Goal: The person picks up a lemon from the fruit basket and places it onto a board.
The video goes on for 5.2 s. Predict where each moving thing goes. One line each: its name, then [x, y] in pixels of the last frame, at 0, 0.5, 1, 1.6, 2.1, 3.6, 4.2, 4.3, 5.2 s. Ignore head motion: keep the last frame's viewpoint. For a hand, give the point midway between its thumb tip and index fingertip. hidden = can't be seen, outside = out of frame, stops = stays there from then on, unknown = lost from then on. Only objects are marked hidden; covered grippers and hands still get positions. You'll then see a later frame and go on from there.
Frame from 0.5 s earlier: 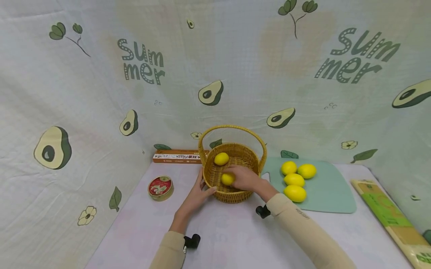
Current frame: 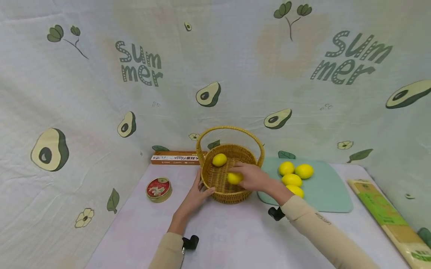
yellow lemon: [235, 177] [246, 176] [258, 178] [280, 177] [299, 178] [314, 185] stops
right hand: [235, 178] [245, 178] [257, 179] [279, 179] [300, 180] [316, 185] [307, 181] [302, 180] [259, 179]

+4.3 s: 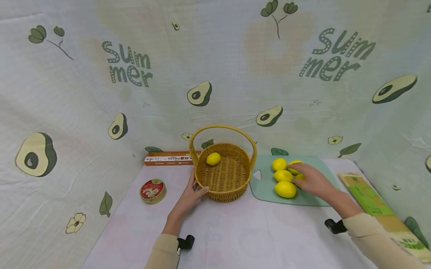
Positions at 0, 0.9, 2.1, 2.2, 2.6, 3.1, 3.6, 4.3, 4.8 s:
yellow lemon: [213, 158] [213, 158] [213, 158] [213, 158] [211, 160] [212, 169] [217, 175] [234, 175] [265, 179]
right hand: [294, 176] [252, 176] [220, 163] [217, 161] [212, 161] [211, 169] [216, 178] [235, 179] [266, 181]

